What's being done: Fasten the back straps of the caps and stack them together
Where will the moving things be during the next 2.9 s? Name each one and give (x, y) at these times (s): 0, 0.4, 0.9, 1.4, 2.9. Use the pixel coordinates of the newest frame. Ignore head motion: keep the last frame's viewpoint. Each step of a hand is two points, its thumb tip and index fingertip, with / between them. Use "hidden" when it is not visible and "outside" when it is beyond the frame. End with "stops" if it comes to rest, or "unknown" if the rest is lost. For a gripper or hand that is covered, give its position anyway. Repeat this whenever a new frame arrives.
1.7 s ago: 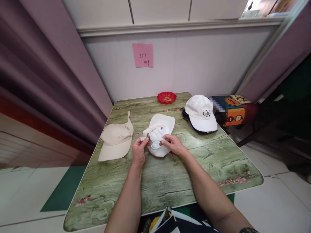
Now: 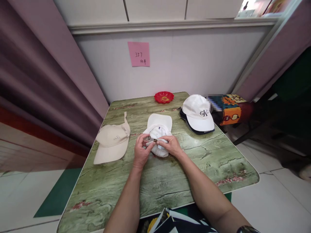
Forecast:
left hand: (155, 143)/(151, 136) (155, 145)/(155, 142) (155, 145)/(156, 143) (154, 145)/(153, 145) (149, 147)/(148, 145)
right hand: (157, 143)/(156, 142) (158, 142)/(157, 143) (159, 142)/(159, 143) (161, 139)/(164, 146) (168, 148)/(168, 141)

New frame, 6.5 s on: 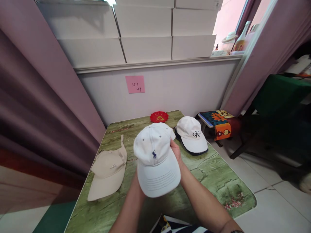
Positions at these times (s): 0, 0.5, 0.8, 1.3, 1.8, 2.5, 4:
white cap with navy polo logo: (156, 157) (158, 163) (154, 159) (143, 150) (156, 146) (192, 131) (194, 133)
right hand: (166, 137)/(156, 137) (174, 137)/(165, 135) (171, 137)/(159, 139) (165, 154)/(161, 152) (171, 148)/(169, 144) (204, 140)/(203, 137) unknown

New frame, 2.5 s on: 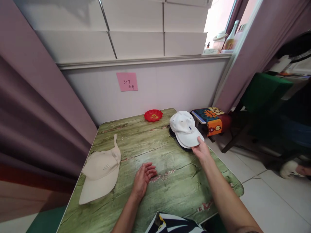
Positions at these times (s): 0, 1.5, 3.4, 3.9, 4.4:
beige cap: (101, 173) (101, 173) (148, 178) (151, 181) (149, 182)
left hand: (147, 164)/(151, 164) (153, 171)/(155, 169) (136, 161)/(135, 166) (141, 164)/(140, 161) (133, 159)/(133, 159)

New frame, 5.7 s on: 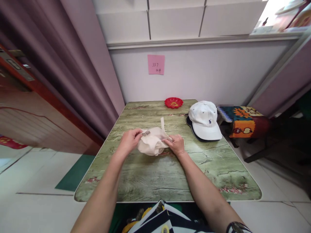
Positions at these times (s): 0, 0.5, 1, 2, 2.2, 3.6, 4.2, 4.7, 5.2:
beige cap: (153, 141) (160, 142) (161, 144) (162, 143) (161, 143) stops
left hand: (144, 135)/(145, 137) (149, 137)/(151, 134) (156, 144)/(158, 137) (163, 145)/(163, 140) (160, 145)/(161, 140) (155, 145)/(153, 139) (156, 145)/(155, 141) (158, 146)/(156, 142) (156, 144)/(154, 140)
right hand: (163, 139)/(169, 143) (169, 139)/(173, 142) (169, 133)/(169, 132) (163, 141)/(167, 145) (162, 139)/(164, 144) (160, 143)/(160, 145) (161, 143)/(161, 144) (162, 144)/(162, 146) (165, 145)/(164, 146)

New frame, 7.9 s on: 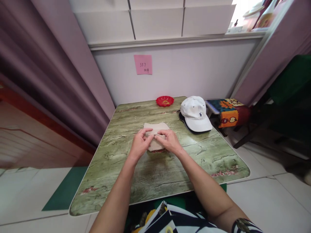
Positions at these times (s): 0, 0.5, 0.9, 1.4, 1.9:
beige cap: (156, 136) (157, 136) (156, 135) (153, 131) (154, 120)
right hand: (155, 136)/(155, 137) (164, 138)/(164, 140) (164, 138)/(165, 140) (158, 132)/(160, 135) (157, 127)/(159, 129)

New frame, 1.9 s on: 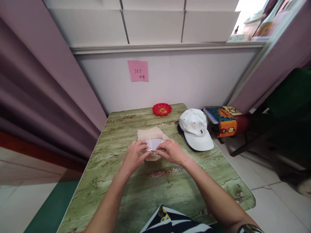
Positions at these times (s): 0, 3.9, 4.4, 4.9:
beige cap: (152, 142) (155, 133) (200, 102) (198, 118)
left hand: (151, 152)/(150, 151) (164, 156)/(165, 156) (165, 165)/(166, 164) (164, 165)/(166, 165)
right hand: (156, 153)/(158, 153) (173, 141)/(171, 138) (208, 119)/(208, 115) (208, 131)/(207, 128)

